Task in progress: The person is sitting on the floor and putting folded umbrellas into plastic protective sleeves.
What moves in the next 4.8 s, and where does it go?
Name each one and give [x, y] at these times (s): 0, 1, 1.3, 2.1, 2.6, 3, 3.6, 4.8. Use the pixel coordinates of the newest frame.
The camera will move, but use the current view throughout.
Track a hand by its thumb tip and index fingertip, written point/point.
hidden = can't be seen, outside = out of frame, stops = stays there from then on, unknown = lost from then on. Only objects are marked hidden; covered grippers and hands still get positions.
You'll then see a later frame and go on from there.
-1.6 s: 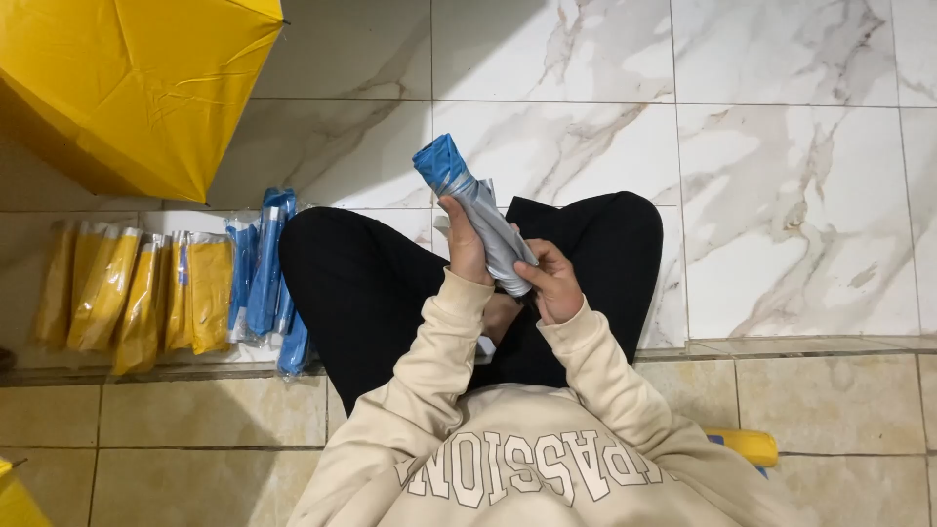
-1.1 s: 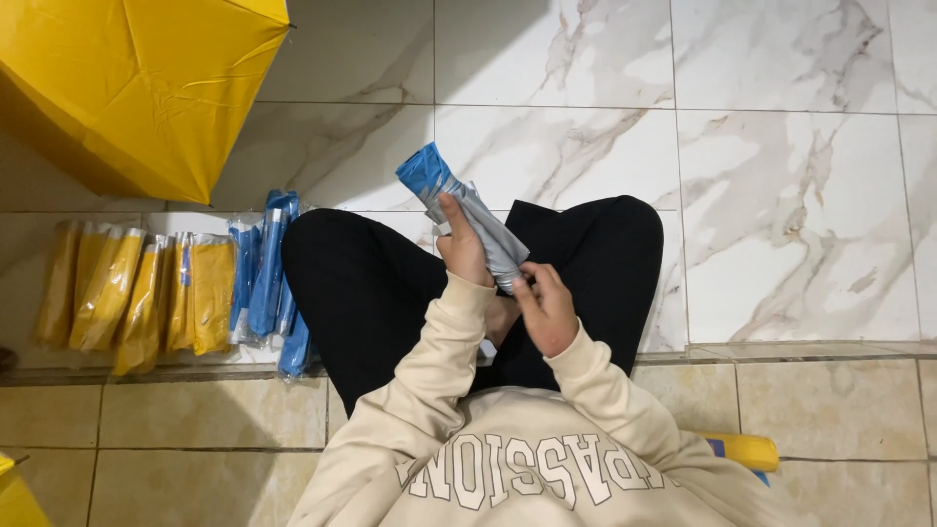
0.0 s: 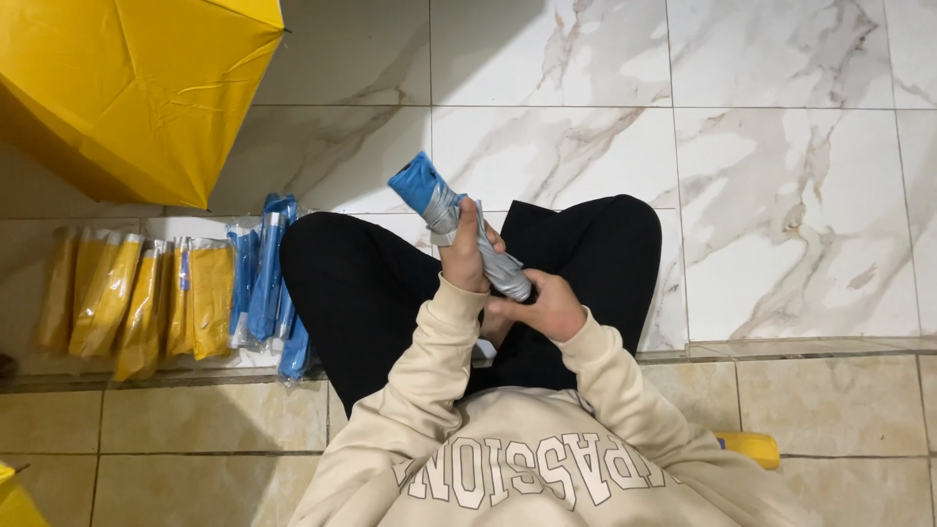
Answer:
blue and silver folded umbrella: [463, 230] [462, 257] [457, 250] [466, 248] [494, 228] [523, 218] [527, 221] [499, 251]
left hand: [466, 193]/[480, 222] [452, 242]/[477, 263] [449, 238]/[478, 256] [465, 224]/[481, 225] [432, 224]/[451, 210] [447, 237]/[481, 226] [493, 220]/[520, 235] [510, 251]/[547, 261]
right hand: [489, 306]/[510, 290] [540, 261]/[489, 298] [514, 264]/[484, 312] [489, 294]/[486, 316] [504, 281]/[515, 297] [530, 278]/[548, 292] [535, 302]/[557, 302] [519, 309]/[530, 321]

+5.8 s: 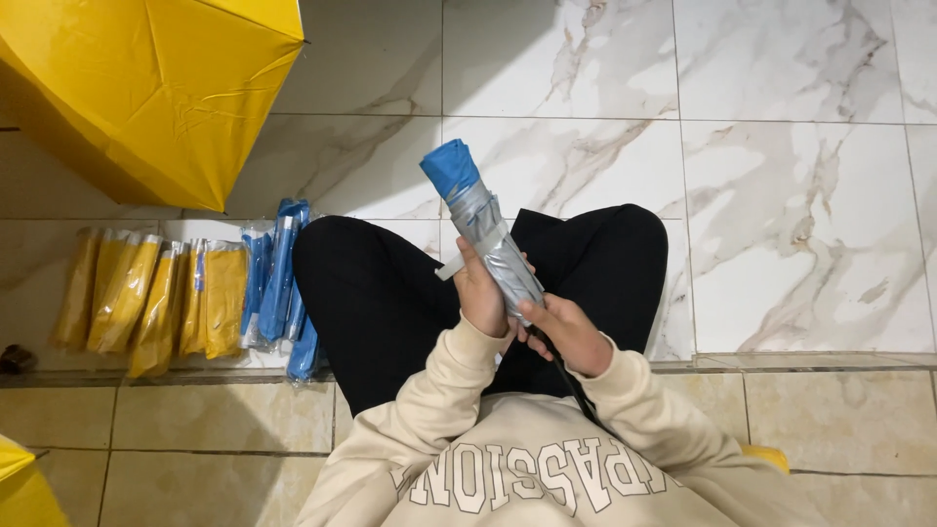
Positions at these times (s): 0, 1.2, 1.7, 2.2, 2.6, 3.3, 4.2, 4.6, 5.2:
blue and silver folded umbrella: [486, 237] [495, 226] [500, 223] [502, 235] [506, 240] [500, 234] [495, 241] [495, 250] [510, 235]
left hand: [455, 243]/[516, 258] [479, 246]/[462, 223] [484, 248]/[469, 226] [481, 248]/[487, 251] [489, 259]/[493, 270] [509, 260]/[498, 253] [479, 245]/[475, 254] [484, 259]/[504, 238] [484, 233]/[480, 224]
right hand: [522, 299]/[519, 320] [511, 294]/[530, 327] [517, 295]/[536, 328] [536, 305]/[550, 341] [564, 297]/[565, 347] [514, 288]/[520, 312] [508, 296]/[518, 323] [515, 305]/[524, 332] [524, 294]/[515, 292]

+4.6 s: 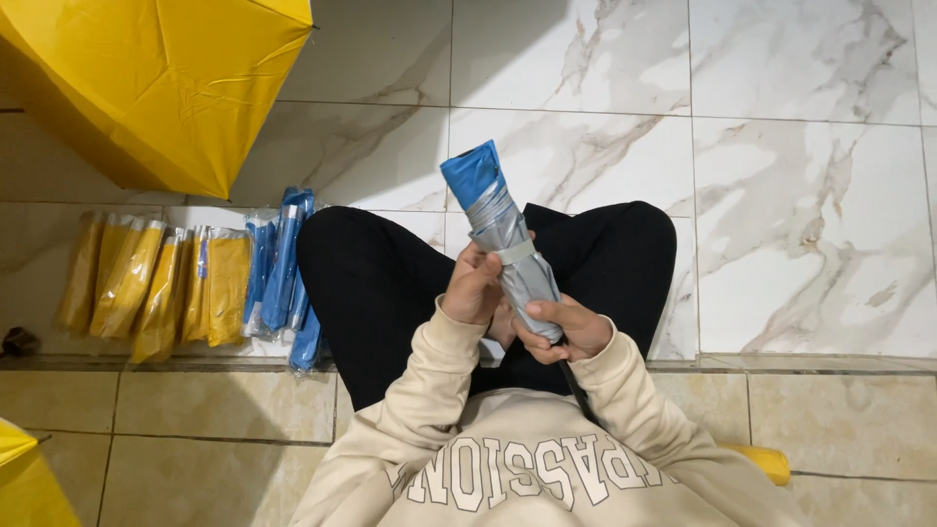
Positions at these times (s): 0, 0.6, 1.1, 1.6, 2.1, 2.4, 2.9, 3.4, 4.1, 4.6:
blue and silver folded umbrella: [505, 243] [520, 229] [515, 228] [509, 240] [502, 242] [500, 248] [477, 244] [471, 250] [484, 228] [498, 225]
left hand: [493, 252]/[514, 231] [495, 225]/[491, 216] [493, 217]/[488, 216] [482, 231]/[481, 232] [482, 233]/[454, 220] [477, 236]/[425, 258] [447, 228]/[433, 220] [431, 233]/[456, 204] [435, 204]/[458, 166] [475, 211]/[472, 208]
right hand: [524, 300]/[532, 328] [533, 289]/[524, 287] [522, 301]/[519, 282] [524, 321]/[511, 290] [514, 323]/[509, 256] [518, 329]/[507, 272] [493, 327]/[477, 259] [496, 340]/[476, 268] [577, 281]/[490, 316] [543, 270]/[508, 307]

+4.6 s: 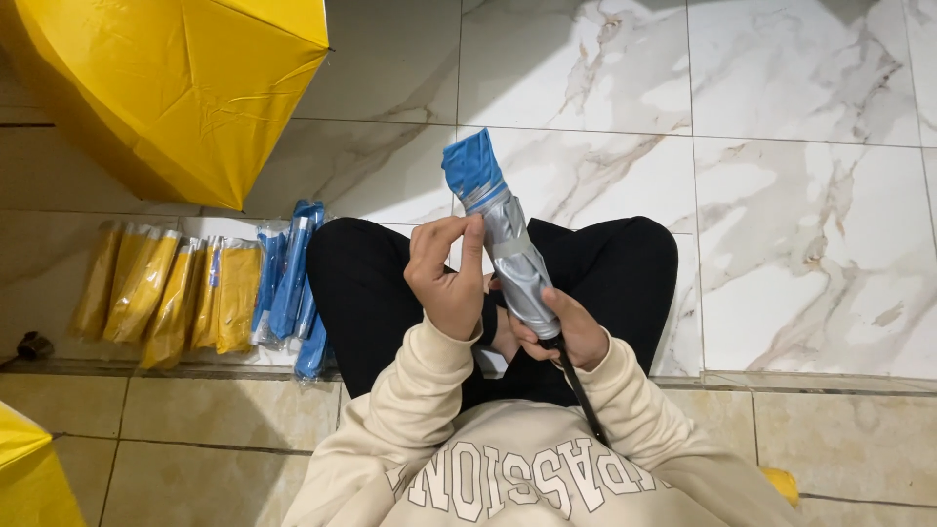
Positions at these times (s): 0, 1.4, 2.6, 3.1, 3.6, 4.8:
blue and silver folded umbrella: [504, 236] [502, 242] [505, 248] [505, 253] [508, 249] [528, 235]
left hand: [482, 222]/[479, 219] [494, 247]/[452, 222] [493, 230]/[462, 240] [492, 246]/[440, 246] [501, 269]/[502, 255] [506, 229]/[504, 220]
right hand: [546, 280]/[512, 316] [517, 326]/[507, 271] [516, 318]/[509, 283] [515, 327]/[523, 335] [522, 336]/[531, 342] [554, 272]/[536, 261]

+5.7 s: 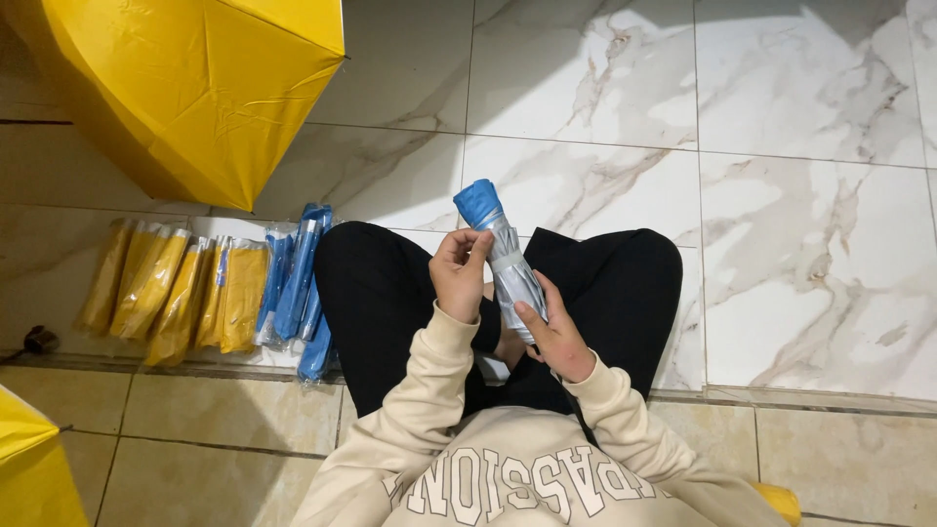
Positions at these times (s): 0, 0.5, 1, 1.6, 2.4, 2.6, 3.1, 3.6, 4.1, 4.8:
blue and silver folded umbrella: [504, 259] [507, 268] [500, 272] [508, 272] [506, 266] [507, 266] [515, 266] [507, 269] [495, 277] [491, 278]
left hand: [489, 233]/[483, 235] [481, 247]/[485, 230] [479, 257]/[481, 239] [482, 260]/[488, 255] [485, 246]/[485, 252] [486, 243]/[487, 249] [495, 243]/[490, 248] [471, 244]/[479, 227] [452, 259]/[464, 227] [448, 256]/[458, 222]
right hand: [520, 303]/[531, 269] [521, 319]/[536, 279] [514, 325]/[534, 283] [520, 324]/[541, 286] [518, 326]/[542, 279] [519, 330]/[541, 279] [524, 333]/[546, 286] [517, 339]/[539, 285] [511, 354]/[525, 298] [506, 341]/[524, 293]

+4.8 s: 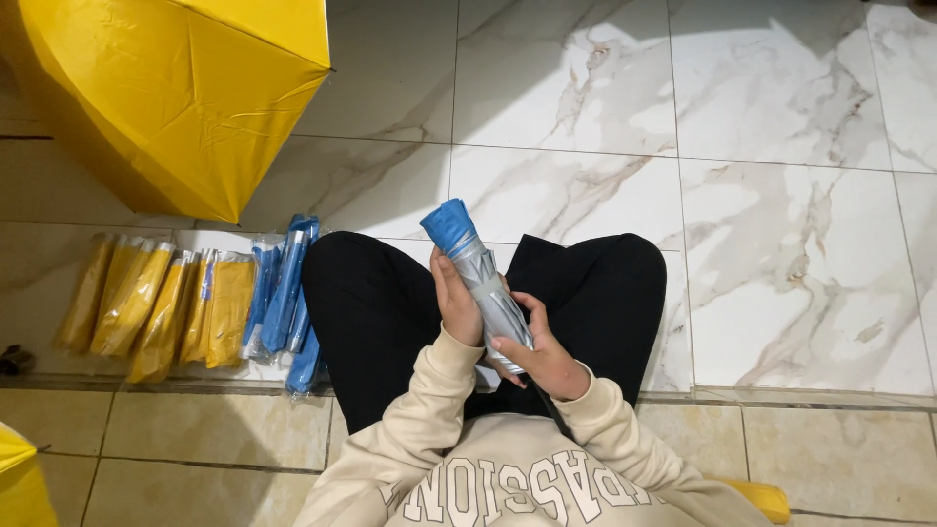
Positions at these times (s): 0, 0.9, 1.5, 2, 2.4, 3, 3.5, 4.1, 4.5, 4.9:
blue and silver folded umbrella: [480, 283] [458, 278] [524, 222] [521, 233] [513, 239] [502, 245] [500, 250] [495, 253] [486, 256] [483, 261]
left hand: [437, 260]/[447, 227] [417, 249]/[464, 238] [482, 221]/[481, 207] [499, 223]/[489, 215] [493, 227]/[479, 217] [470, 231]/[471, 216] [459, 235]/[457, 233] [478, 238]/[470, 240] [462, 240]/[433, 264] [460, 246]/[438, 272]
right hand: [496, 344]/[514, 297] [529, 296]/[482, 339] [587, 246]/[548, 311] [541, 293]/[537, 305] [528, 304]/[529, 313] [521, 317]/[516, 303] [525, 309]/[517, 285] [514, 315]/[518, 279] [507, 327]/[514, 284] [501, 345]/[517, 292]

